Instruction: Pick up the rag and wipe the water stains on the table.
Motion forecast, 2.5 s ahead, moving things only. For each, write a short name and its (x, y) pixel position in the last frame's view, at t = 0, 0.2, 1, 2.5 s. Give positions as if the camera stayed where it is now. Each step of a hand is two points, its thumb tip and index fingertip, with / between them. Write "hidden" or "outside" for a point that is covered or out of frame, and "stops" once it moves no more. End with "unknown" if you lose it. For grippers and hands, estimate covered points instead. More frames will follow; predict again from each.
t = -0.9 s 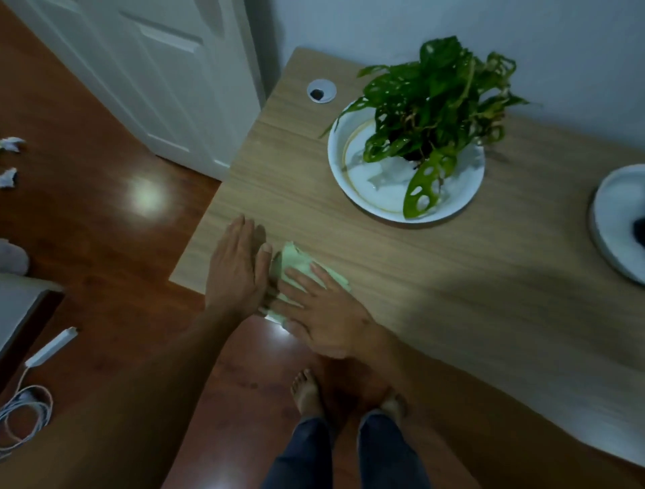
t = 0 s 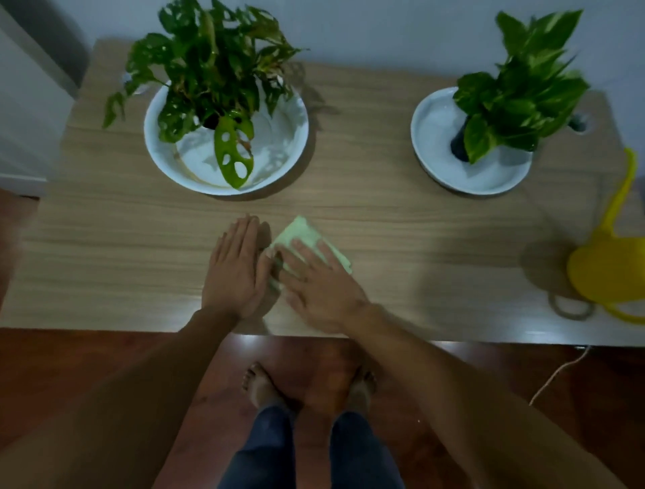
light green folded rag: (305, 258) (410, 248) (503, 294) (535, 310)
left hand: (264, 252)/(253, 222) (308, 252)/(296, 224) (437, 262)/(424, 229) (532, 280)/(517, 284)
right hand: (287, 287)/(274, 260) (393, 265)/(380, 238) (486, 317)/(476, 283) (578, 265)/(523, 277)

